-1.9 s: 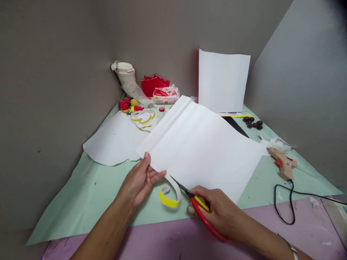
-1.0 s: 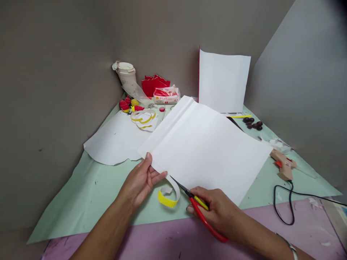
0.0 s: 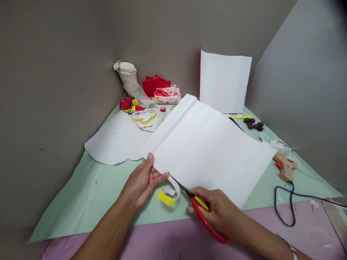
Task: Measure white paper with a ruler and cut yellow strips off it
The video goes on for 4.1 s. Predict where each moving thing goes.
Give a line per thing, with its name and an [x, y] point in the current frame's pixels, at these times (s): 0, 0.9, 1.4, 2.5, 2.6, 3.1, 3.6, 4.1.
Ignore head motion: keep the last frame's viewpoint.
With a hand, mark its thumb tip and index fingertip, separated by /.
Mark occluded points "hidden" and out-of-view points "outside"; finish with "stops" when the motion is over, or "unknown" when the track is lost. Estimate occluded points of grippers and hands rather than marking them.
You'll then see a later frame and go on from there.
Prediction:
left hand: [155, 155]/[162, 155] [151, 153]/[155, 158] [151, 154]/[156, 157] [153, 154]/[158, 157] stops

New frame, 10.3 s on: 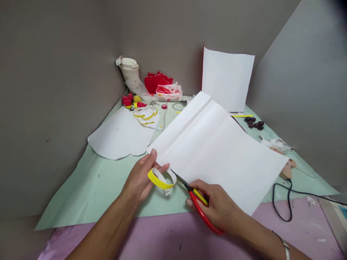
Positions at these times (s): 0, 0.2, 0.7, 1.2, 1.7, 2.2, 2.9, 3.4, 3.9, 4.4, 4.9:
large white paper sheet with yellow backing: [214, 152] [215, 152] [214, 152] [216, 152] [215, 152] [215, 152] [217, 152] [218, 153] [219, 153] [220, 153] [222, 153]

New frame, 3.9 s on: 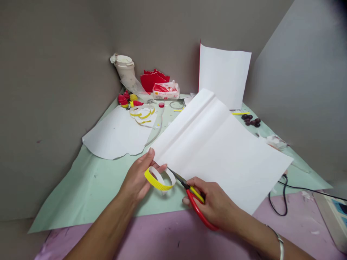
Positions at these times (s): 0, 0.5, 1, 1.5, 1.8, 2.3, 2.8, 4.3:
left hand: [158, 148]/[159, 156] [158, 148]/[158, 159] [160, 150]/[158, 158] [160, 150]/[159, 157] [161, 150]/[158, 159] [162, 151]/[161, 157] [162, 151]/[162, 159] [168, 155]/[169, 157]
right hand: [185, 201]/[186, 195] [184, 200]/[185, 195] [185, 200]/[187, 197] [183, 201]/[185, 195] [183, 200]/[185, 197] [183, 200]/[186, 197] [184, 199]/[186, 198] [186, 193]/[187, 194]

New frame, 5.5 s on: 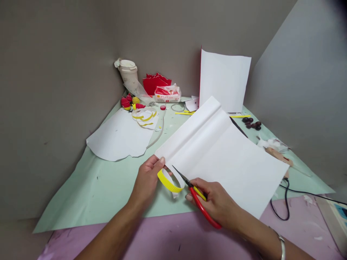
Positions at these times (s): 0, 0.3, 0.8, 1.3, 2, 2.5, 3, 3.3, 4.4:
large white paper sheet with yellow backing: [219, 157] [222, 158] [221, 159] [222, 160] [224, 160] [224, 161] [222, 163] [216, 166] [218, 170]
left hand: [167, 158]/[168, 161] [166, 157]/[166, 167] [166, 159]/[166, 169] [167, 159]/[166, 171] [167, 160]/[168, 169] [168, 160]/[167, 171] [168, 158]/[168, 171] [168, 157]/[167, 170] [167, 157]/[167, 165]

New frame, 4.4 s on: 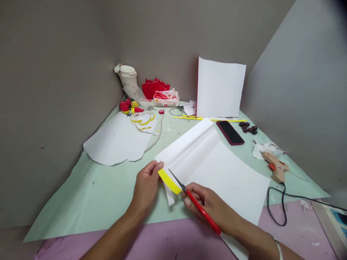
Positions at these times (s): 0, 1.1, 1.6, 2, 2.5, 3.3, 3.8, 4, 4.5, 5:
large white paper sheet with yellow backing: [216, 176] [211, 166] [211, 162] [213, 161] [210, 163] [211, 161] [212, 160] [207, 163] [207, 163] [210, 163]
scissors with red and yellow handles: [190, 196] [183, 191] stops
left hand: [165, 162]/[165, 170] [161, 162]/[161, 170] [161, 162]/[160, 172] [161, 162]/[160, 173] [160, 162]/[160, 171] [160, 162]/[159, 172] [161, 161]/[159, 174] [160, 161]/[160, 171] stops
right hand: [181, 200]/[185, 204] [174, 201]/[178, 199] [176, 201]/[178, 198] [177, 200]/[180, 196] [174, 203]/[180, 198] [177, 201]/[178, 196] [176, 201]/[178, 196] [173, 203]/[179, 197] [175, 199]/[179, 199] [177, 201]/[178, 198]

